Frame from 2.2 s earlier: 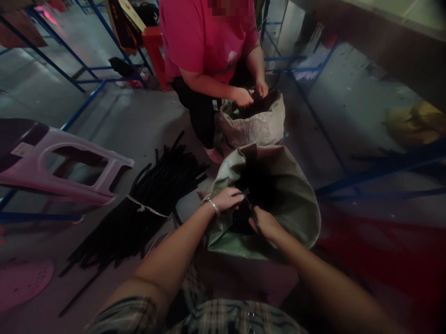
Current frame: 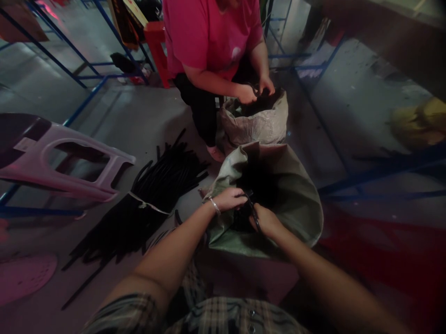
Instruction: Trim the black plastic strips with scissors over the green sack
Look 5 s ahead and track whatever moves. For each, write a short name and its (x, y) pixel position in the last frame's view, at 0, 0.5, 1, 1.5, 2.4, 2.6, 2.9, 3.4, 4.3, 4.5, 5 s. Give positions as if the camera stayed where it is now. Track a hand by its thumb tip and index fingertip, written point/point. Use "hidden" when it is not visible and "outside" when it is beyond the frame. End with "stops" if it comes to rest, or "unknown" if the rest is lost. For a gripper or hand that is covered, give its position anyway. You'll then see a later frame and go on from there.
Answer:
right hand: (252, 217)/(253, 214) (252, 214)/(253, 217) (251, 214)/(252, 220) (251, 214)/(252, 213) (252, 214)/(252, 214) (253, 212)/(254, 215) (252, 214)/(252, 218) (252, 211)/(253, 215) (253, 220)/(255, 221) stops

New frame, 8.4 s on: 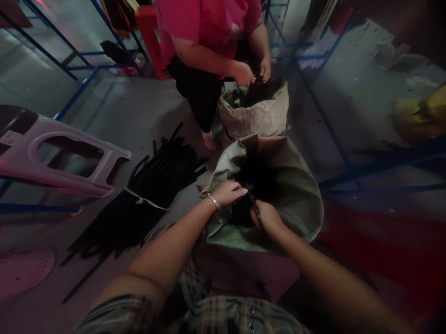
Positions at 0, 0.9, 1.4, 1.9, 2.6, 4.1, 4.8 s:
left hand: (247, 191)/(242, 197) (244, 190)/(241, 194) (246, 196)/(246, 195) (247, 196)/(242, 202) (244, 191)/(240, 196) (245, 193)/(241, 193) (249, 202)/(243, 202)
right hand: (253, 210)/(254, 213) (252, 207)/(255, 213) (249, 212)/(252, 210) (251, 212)/(252, 212) (251, 211)/(254, 217) (242, 206)/(243, 214) (240, 215)/(242, 209)

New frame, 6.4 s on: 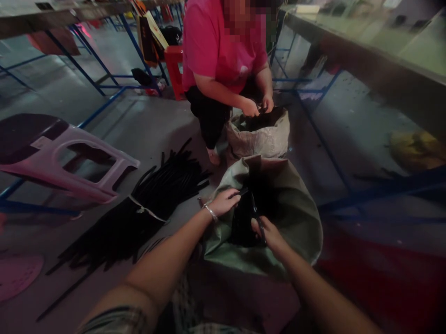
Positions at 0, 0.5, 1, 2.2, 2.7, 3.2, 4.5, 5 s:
black scissors: (256, 213) (250, 217) (252, 219) (251, 223) (250, 223) (249, 222) (251, 220) (252, 220)
black plastic strip: (241, 192) (240, 197) (243, 203) stops
left hand: (241, 196)/(242, 197) (242, 203)/(245, 202) (244, 206)/(247, 207) (243, 210)/(244, 212) (243, 209)/(243, 211) (243, 207)/(241, 206) (244, 207)/(241, 211) (242, 206)/(239, 211)
right hand: (251, 218)/(253, 225) (246, 223)/(247, 224) (245, 225)/(247, 222) (245, 232)/(248, 236) (245, 228)/(248, 236) (244, 232)/(246, 230) (249, 230)/(252, 235) (250, 229)/(253, 234)

